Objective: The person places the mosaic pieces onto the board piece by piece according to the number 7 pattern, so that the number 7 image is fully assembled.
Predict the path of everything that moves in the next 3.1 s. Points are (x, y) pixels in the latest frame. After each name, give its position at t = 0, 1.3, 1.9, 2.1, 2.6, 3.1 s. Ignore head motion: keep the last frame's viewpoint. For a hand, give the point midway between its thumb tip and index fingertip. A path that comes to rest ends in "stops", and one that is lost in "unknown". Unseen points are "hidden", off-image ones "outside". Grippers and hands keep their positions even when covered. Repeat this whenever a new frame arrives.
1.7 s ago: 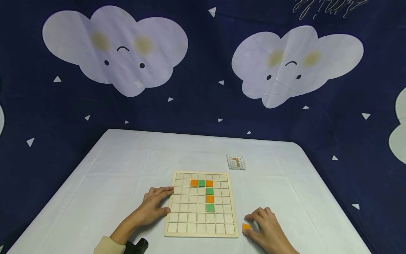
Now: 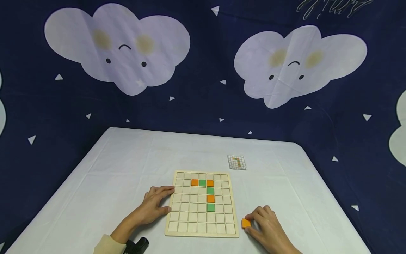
orange square mosaic tile: (246, 224) (221, 216) (214, 217) stops
right hand: (246, 226) (221, 217) (214, 218) stops

